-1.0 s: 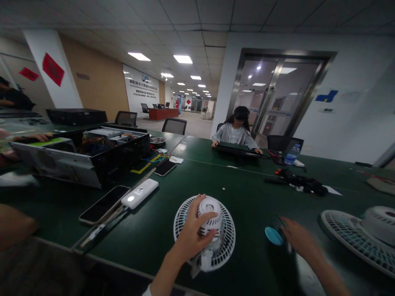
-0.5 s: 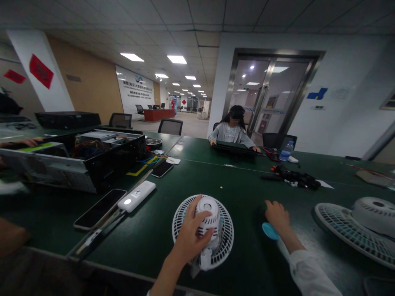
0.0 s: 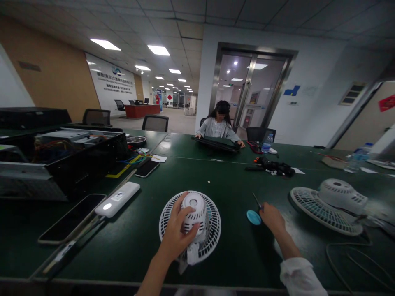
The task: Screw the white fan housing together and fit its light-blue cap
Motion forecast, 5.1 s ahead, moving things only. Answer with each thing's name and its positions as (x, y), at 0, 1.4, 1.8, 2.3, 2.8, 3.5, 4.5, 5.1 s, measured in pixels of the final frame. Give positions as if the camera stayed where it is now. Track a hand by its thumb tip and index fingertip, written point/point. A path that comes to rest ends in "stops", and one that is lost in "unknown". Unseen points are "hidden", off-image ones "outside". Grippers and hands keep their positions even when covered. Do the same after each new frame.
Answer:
purple-handled screwdriver: (259, 205) (198, 184) (198, 184) (199, 185) (196, 188) (195, 185) (195, 187) (195, 189)
left hand: (194, 222)/(195, 212) (191, 231)/(179, 204) stops
right hand: (258, 209)/(262, 208) (200, 175)/(196, 170) (200, 175)/(197, 170) (199, 177)/(195, 172) (196, 183)/(192, 178) (199, 181)/(189, 174) (196, 182)/(187, 171) (196, 183)/(188, 178)

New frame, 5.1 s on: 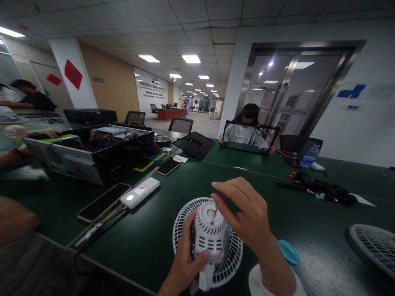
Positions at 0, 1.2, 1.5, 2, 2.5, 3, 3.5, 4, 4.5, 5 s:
white fan housing with grille: (210, 236) hidden hidden (210, 236) (210, 236) (210, 236) (217, 236) (242, 229) (257, 226) (258, 227)
purple-handled screwdriver: (217, 201) (217, 200) (219, 202) (222, 201) (218, 201) (219, 202) (235, 201) (264, 199) (270, 192) (277, 193)
right hand: (218, 194)/(210, 187) (215, 195)/(208, 183) (215, 197)/(211, 185) (222, 196)/(211, 178) (215, 195)/(209, 181) (215, 195)/(211, 183) (237, 193)/(229, 182) (268, 193)/(260, 177) (269, 187)/(261, 170) (277, 184)/(268, 174)

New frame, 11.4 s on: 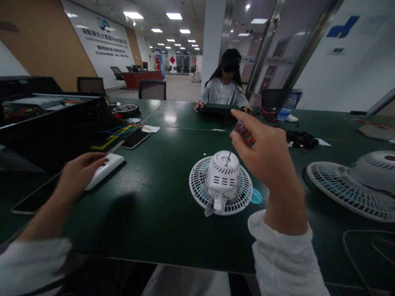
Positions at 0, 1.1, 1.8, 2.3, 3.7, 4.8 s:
right hand: (236, 135)/(228, 112) (236, 136)/(230, 113) (237, 136)/(232, 111) (235, 133)/(229, 117) (228, 131)/(218, 121) (225, 130)/(220, 122)

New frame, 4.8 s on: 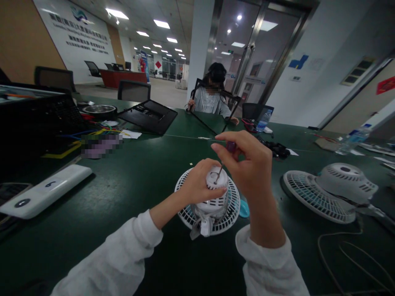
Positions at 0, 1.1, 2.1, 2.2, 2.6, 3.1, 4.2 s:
right hand: (218, 145)/(212, 137) (220, 143)/(214, 137) (224, 148)/(208, 132) (220, 149)/(211, 128) (221, 146)/(214, 136) (222, 143)/(216, 139) (222, 149)/(213, 141)

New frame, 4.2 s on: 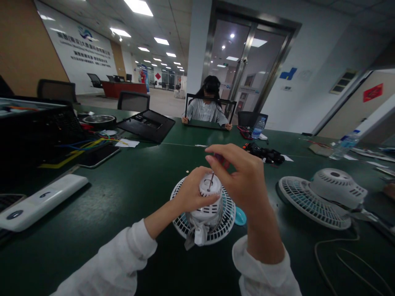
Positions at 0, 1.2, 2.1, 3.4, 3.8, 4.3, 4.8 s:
right hand: (211, 157)/(203, 150) (214, 156)/(210, 142) (212, 153)/(211, 145) (214, 155)/(207, 140) (211, 157)/(210, 146) (211, 157)/(206, 143) (210, 159)/(206, 143)

